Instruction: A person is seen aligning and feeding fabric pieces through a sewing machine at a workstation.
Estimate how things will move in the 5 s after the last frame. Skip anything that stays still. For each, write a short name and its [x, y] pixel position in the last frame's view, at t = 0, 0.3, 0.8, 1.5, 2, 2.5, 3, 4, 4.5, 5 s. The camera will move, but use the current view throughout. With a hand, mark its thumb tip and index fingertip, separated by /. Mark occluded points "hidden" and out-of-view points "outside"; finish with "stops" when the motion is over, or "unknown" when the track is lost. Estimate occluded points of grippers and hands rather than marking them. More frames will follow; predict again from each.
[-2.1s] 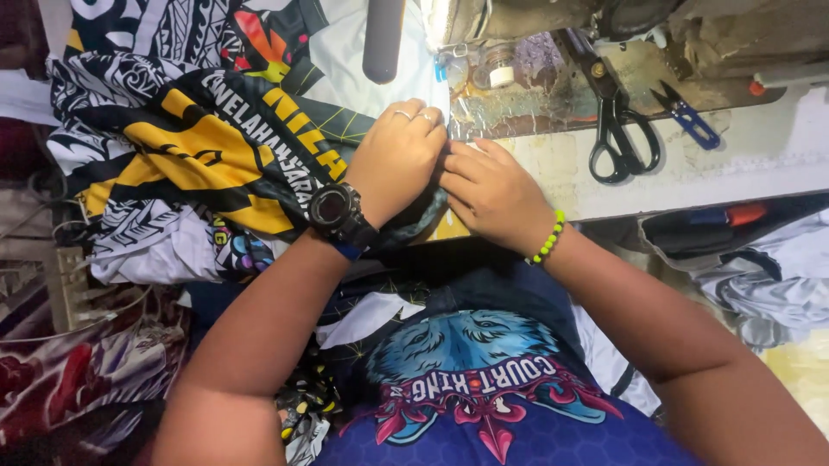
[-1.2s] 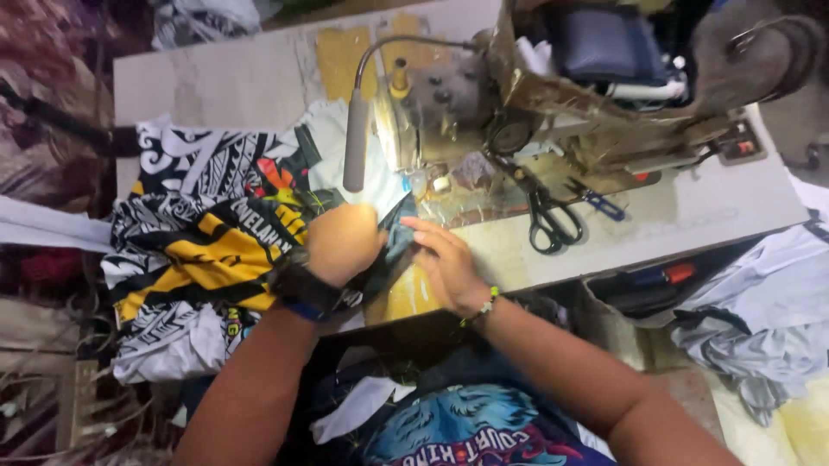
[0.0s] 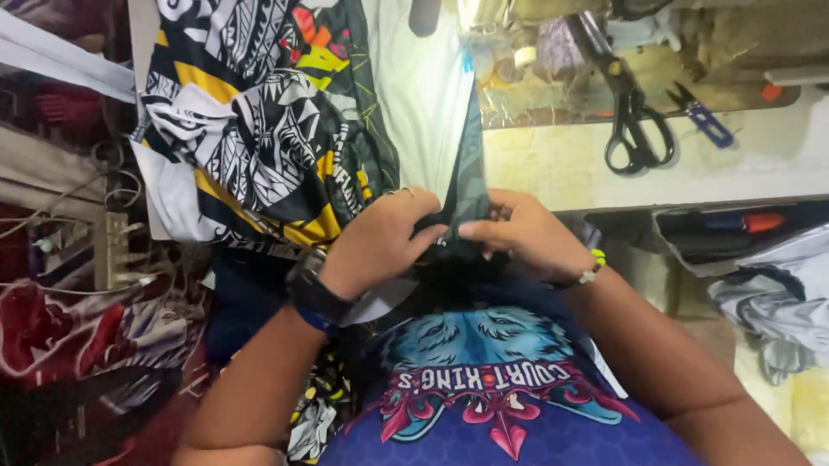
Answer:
black, yellow and white patterned jersey: [298, 129] [307, 141] [312, 141] [309, 155] [317, 157] [327, 147] [289, 96] [300, 66] [295, 103] [294, 105]
left hand: [443, 231]/[438, 214] [466, 240]/[466, 233] [469, 244]/[473, 240] [472, 272]/[484, 266] [482, 272]/[482, 260] [469, 248]/[469, 239] [327, 132]/[324, 127] [342, 134]/[339, 131] [471, 141]/[468, 137] [466, 140]/[464, 135]
right hand: [465, 231]/[463, 223] [478, 235]/[478, 236] [481, 264]/[471, 262] [500, 275]/[495, 209] [516, 288]/[500, 210] [508, 284]/[491, 201] [427, 203]/[439, 204] [461, 119]/[444, 126] [477, 190]/[460, 173] [476, 183]/[463, 167]

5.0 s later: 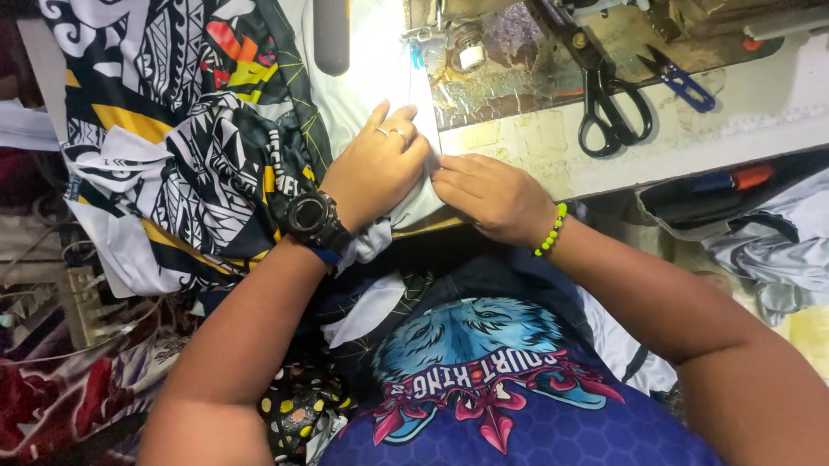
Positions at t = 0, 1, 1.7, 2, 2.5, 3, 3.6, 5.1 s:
black, yellow and white patterned jersey: [227, 149] [203, 136] [208, 149] [208, 134] [217, 136] [212, 138] [198, 123] [201, 118]
left hand: [425, 149]/[423, 144] [371, 62]/[379, 60] [389, 155]/[402, 148] [388, 140]/[398, 139] [415, 152]/[438, 136] [417, 178]/[433, 142] [390, 94]/[395, 64] [405, 88]/[412, 87]
right hand: [440, 202]/[424, 184] [433, 89]/[418, 100] [425, 134]/[406, 144] [447, 199]/[439, 199] [461, 208]/[447, 204] [455, 205]/[443, 199] [431, 112]/[420, 117] [463, 104]/[460, 73]

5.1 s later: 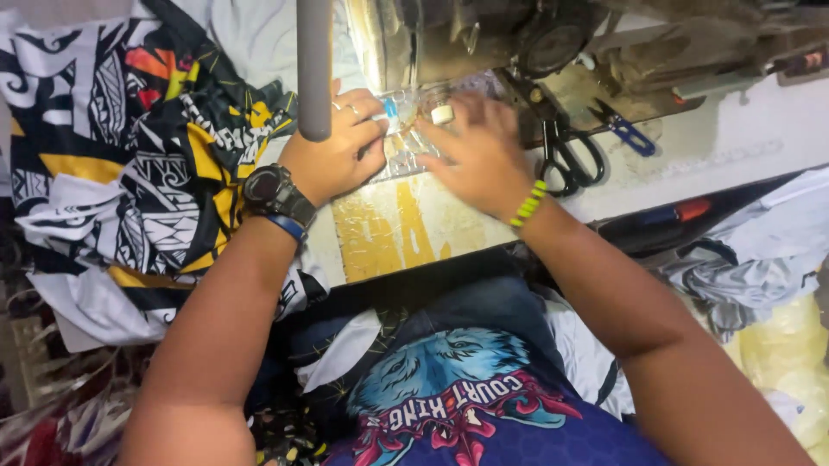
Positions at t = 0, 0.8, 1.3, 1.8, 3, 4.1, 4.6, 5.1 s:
black, yellow and white patterned jersey: [175, 162] [159, 175] [168, 171] [156, 170] [98, 249] [555, 323] [390, 295] [280, 276]
left hand: [380, 133]/[386, 132] [357, 97]/[373, 96] [369, 94]/[369, 87] [313, 104]/[286, 25] [197, 242]/[190, 234] [25, 354]/outside unknown
right hand: [435, 147]/[432, 119] [699, 103]/[711, 137] unknown

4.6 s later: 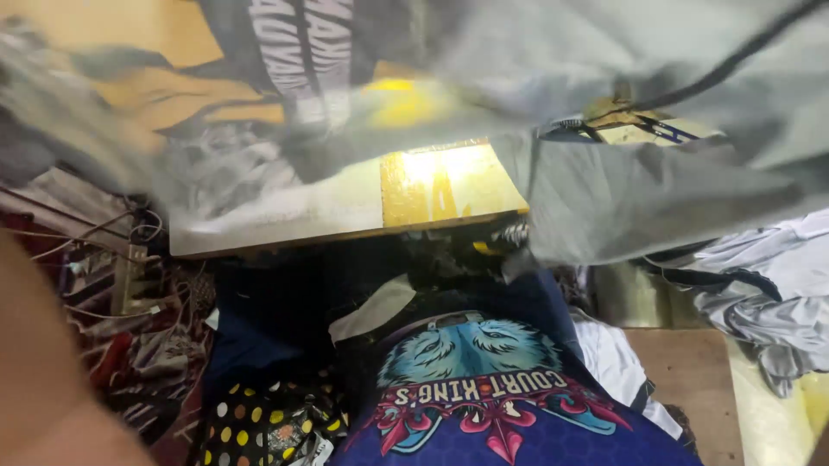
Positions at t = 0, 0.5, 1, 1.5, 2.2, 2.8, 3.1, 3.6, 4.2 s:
black, yellow and white patterned jersey: [419, 177] [337, 183] [284, 192] [338, 180] [330, 180] [332, 179] stops
black sleeve piece with white underside: [376, 308] [376, 308] [376, 308] [376, 308] [376, 308] [376, 308] [377, 268] [420, 294] [371, 264]

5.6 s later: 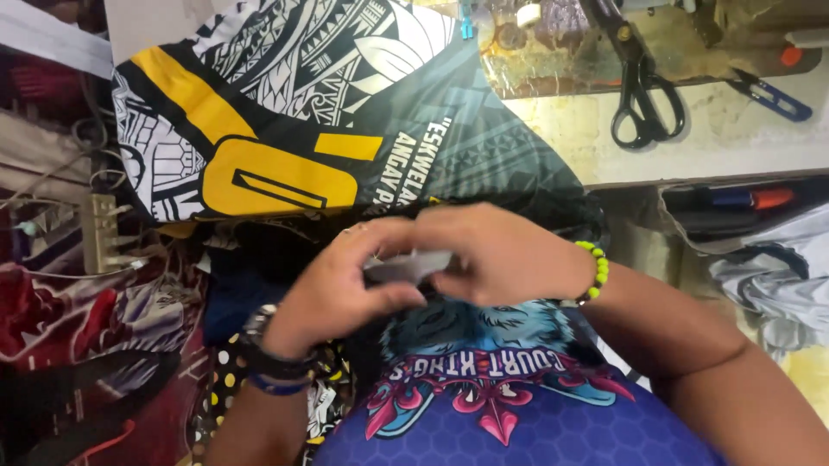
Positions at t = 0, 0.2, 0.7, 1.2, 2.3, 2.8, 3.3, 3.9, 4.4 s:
black, yellow and white patterned jersey: [343, 129] [343, 129] [343, 129] [343, 129] [298, 113] [297, 106] [294, 108] [291, 113] [299, 114]
black sleeve piece with white underside: [412, 268] [436, 282] [443, 235] [378, 245] [442, 150] [439, 138] [441, 141] [440, 147] [447, 150]
left hand: [419, 290]/[415, 221] [453, 309]/[449, 261] [424, 260]/[399, 252] [325, 230]/[333, 224] [447, 59]/[455, 51] [438, 50]/[459, 48] [427, 67]/[452, 50] [472, 79]/[458, 38] [480, 65]/[463, 28]
right hand: [432, 280]/[385, 245] [454, 300]/[414, 278] [474, 236]/[474, 226] [419, 241]/[423, 224] [500, 149]/[466, 138] [480, 143]/[467, 129] [482, 145]/[466, 132] [482, 171]/[464, 133] [496, 157]/[485, 128]

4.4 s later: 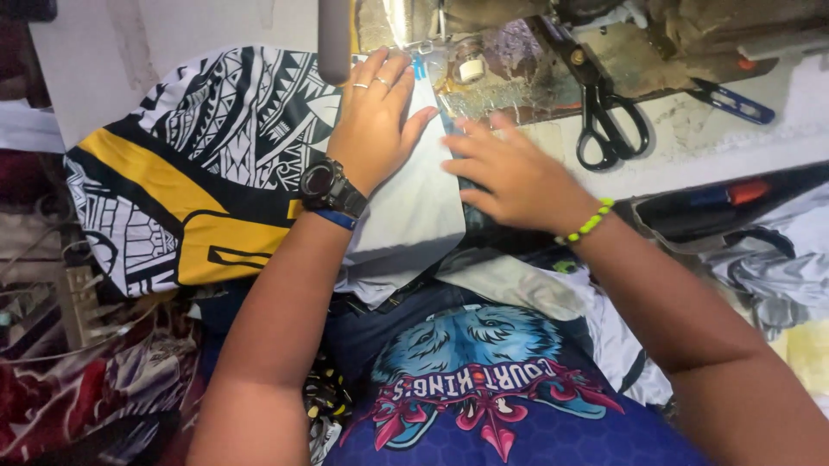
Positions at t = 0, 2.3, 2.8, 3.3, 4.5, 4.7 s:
black, yellow and white patterned jersey: [259, 175] [220, 171] [212, 176] [196, 173] [225, 217] [220, 224]
black sleeve piece with white underside: [412, 194] [386, 161] [383, 153] [379, 160] [312, 162] [307, 169]
blue thread snips: [733, 102] [729, 100] hidden hidden [648, 108] [648, 108]
left hand: [433, 109]/[412, 73] [358, 24]/[366, 33] [383, 9]/outside outside [314, 256]/[305, 235] [307, 253]/[305, 241]
right hand: [462, 197]/[447, 169] [719, 116]/[732, 87] [522, 52]/[521, 38] [520, 38]/[548, 45] [472, 245]/[475, 243] [492, 246]/[490, 239]

